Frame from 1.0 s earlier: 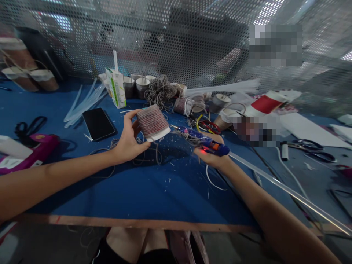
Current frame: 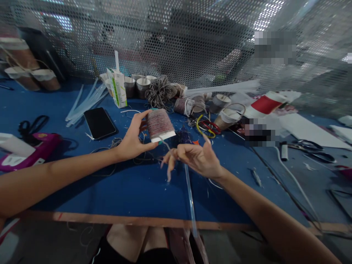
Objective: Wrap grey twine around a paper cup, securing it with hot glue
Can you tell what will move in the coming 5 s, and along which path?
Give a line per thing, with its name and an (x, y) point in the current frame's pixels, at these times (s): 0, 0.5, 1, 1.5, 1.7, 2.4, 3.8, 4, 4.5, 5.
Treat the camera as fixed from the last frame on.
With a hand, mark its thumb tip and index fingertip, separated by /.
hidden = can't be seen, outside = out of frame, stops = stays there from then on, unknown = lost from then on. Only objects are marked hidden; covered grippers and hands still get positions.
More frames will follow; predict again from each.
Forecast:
twine-wrapped paper cup: (160, 125) (161, 129) (160, 132) (160, 131) (160, 131) (163, 131) (167, 139) (168, 140) (167, 140) (159, 133)
grey twine strand: (167, 146) (179, 139) (177, 149) (168, 147) (168, 146) (176, 148) hidden hidden hidden (168, 149)
left hand: (159, 143)/(152, 111) (156, 147)/(155, 115) (154, 146)/(158, 117) (156, 146)/(159, 117) (154, 146)/(159, 117) (156, 147)/(157, 117) (160, 161)/(165, 125) (160, 160)/(165, 121) (162, 154)/(167, 124) (156, 145)/(160, 118)
right hand: (211, 137)/(191, 162) (220, 120)/(205, 146) (207, 133)/(197, 142) (188, 154)/(186, 168) (192, 151)/(188, 166) (206, 137)/(199, 160) (173, 159)/(181, 126) (174, 157)/(185, 130) (174, 155)/(182, 132) (188, 164)/(184, 158)

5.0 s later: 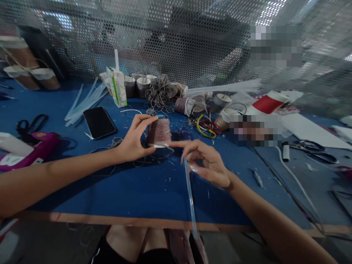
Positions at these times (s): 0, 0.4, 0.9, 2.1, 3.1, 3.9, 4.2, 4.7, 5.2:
twine-wrapped paper cup: (159, 133) (160, 132) (159, 127) (157, 132) (153, 127) (153, 128) (153, 127) stops
blue hot glue gun: (184, 136) (184, 136) (184, 136) (203, 128) (199, 140) (199, 140) (201, 139) (206, 136) (209, 133)
left hand: (156, 145)/(160, 117) (157, 145)/(158, 117) (155, 141)/(153, 115) (157, 144)/(157, 117) (157, 140)/(152, 111) (156, 140)/(152, 113) (156, 140)/(152, 113) (156, 138)/(149, 112) (155, 138)/(148, 112)
right hand: (188, 164)/(184, 158) (188, 151)/(185, 157) (205, 126)/(208, 132) (194, 124)/(194, 131) (178, 149)/(186, 145) (180, 148)/(188, 150) (181, 147)/(191, 149) (188, 146)/(193, 145) (192, 144)/(198, 145)

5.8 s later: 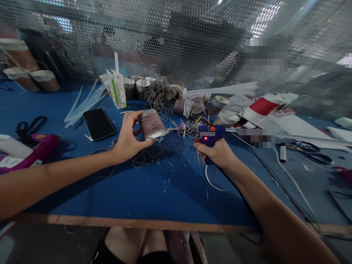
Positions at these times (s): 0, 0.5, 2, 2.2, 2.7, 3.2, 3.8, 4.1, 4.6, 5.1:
twine-wrapped paper cup: (152, 125) (153, 124) (154, 127) (155, 129) (156, 131) (155, 132) (154, 132) (155, 130) (157, 130) (158, 132)
blue hot glue gun: (208, 133) (208, 133) (189, 136) stops
grey twine strand: (160, 150) (160, 150) (174, 139) (176, 134) (173, 140) (168, 155) (168, 150) (171, 147) (173, 151) (174, 150)
left hand: (153, 138)/(145, 113) (154, 139)/(144, 112) (155, 141)/(149, 114) (156, 143)/(151, 115) (156, 146)/(154, 117) (156, 145)/(156, 117) (155, 145)/(155, 118) (156, 145)/(154, 117) (157, 147)/(151, 117) (157, 148)/(151, 120)
right hand: (193, 143)/(198, 144) (194, 144)/(199, 146) (215, 117)/(198, 140) (207, 121)/(201, 138) (183, 138)/(181, 140) (191, 145)/(188, 150) (188, 142)/(186, 155) (196, 131)/(193, 148) (203, 128)/(202, 143) (197, 133)/(193, 149)

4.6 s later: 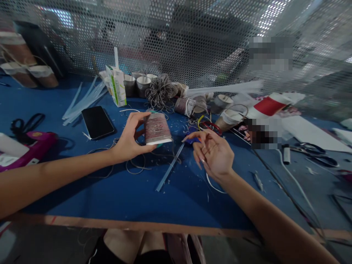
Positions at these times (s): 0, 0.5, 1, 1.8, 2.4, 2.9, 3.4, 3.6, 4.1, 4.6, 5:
twine-wrapped paper cup: (158, 129) (159, 131) (162, 135) (166, 143) (161, 133) (160, 131) (164, 134) (167, 137) (166, 140) (158, 132) (159, 130)
grey twine strand: (174, 152) (174, 151) (167, 158) (168, 156) (168, 154) (176, 150) (173, 156) (173, 158) (170, 164) (163, 158) (171, 151)
left hand: (157, 147)/(151, 116) (157, 148)/(151, 119) (157, 155)/(153, 123) (160, 161)/(168, 124) (160, 147)/(159, 116) (158, 146)/(157, 116) (158, 150)/(158, 119) (159, 155)/(162, 119) (160, 157)/(167, 123) (158, 147)/(158, 118) (156, 144)/(156, 115)
right hand: (206, 128)/(204, 143) (200, 133)/(194, 150) (195, 149)/(200, 130) (172, 158)/(187, 134) (181, 171)/(185, 167) (197, 148)/(194, 158) (203, 138)/(210, 134) (178, 158)/(186, 139) (173, 157)/(192, 143) (184, 166)/(180, 162) (204, 139)/(200, 148)

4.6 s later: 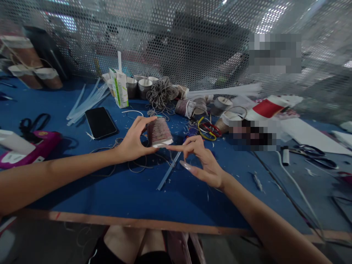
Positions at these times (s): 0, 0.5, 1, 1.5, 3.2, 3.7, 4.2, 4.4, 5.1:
twine-wrapped paper cup: (159, 132) (160, 131) (157, 129) (156, 129) (156, 127) stops
blue hot glue gun: (191, 138) (191, 138) (194, 140) (220, 124) (202, 146) (206, 143) (211, 141) (210, 139) (192, 141)
grey twine strand: (164, 157) (172, 150) stops
left hand: (159, 147)/(159, 119) (157, 144)/(157, 116) (155, 143)/(157, 115) (156, 144)/(155, 114) (156, 141)/(154, 112) (157, 139)/(151, 112) (157, 139)/(150, 111) (156, 139)/(150, 111) (156, 140)/(148, 109)
right hand: (184, 166)/(180, 161) (203, 139)/(199, 148) (198, 151)/(199, 143) (208, 131)/(212, 133) (184, 152)/(191, 158) (187, 149)/(196, 156) (190, 147)/(201, 154) (190, 147)/(200, 153) (190, 150)/(199, 128)

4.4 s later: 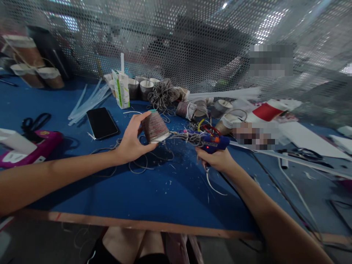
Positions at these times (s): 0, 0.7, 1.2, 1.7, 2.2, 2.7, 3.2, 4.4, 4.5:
twine-wrapped paper cup: (156, 128) (157, 126) (159, 128) (161, 135) (158, 133) (158, 133) (158, 131) (161, 134) (161, 134)
blue hot glue gun: (211, 142) (193, 143) stops
grey twine strand: (170, 152) (170, 152) (164, 151) (181, 141) (182, 139) (181, 140) (179, 150) stops
left hand: (158, 141)/(152, 112) (157, 142)/(150, 111) (158, 143)/(154, 112) (158, 149)/(163, 117) (153, 143)/(155, 115) (152, 142)/(156, 114) (158, 145)/(158, 117) (158, 151)/(159, 119) (158, 150)/(158, 119)
right hand: (190, 149)/(201, 155) (190, 152)/(200, 130) (194, 151)/(183, 162) (215, 138)/(206, 149) (219, 137)/(208, 148) (198, 140)/(197, 149) (201, 143)/(195, 146) (197, 133)/(198, 152) (194, 133)/(196, 148)

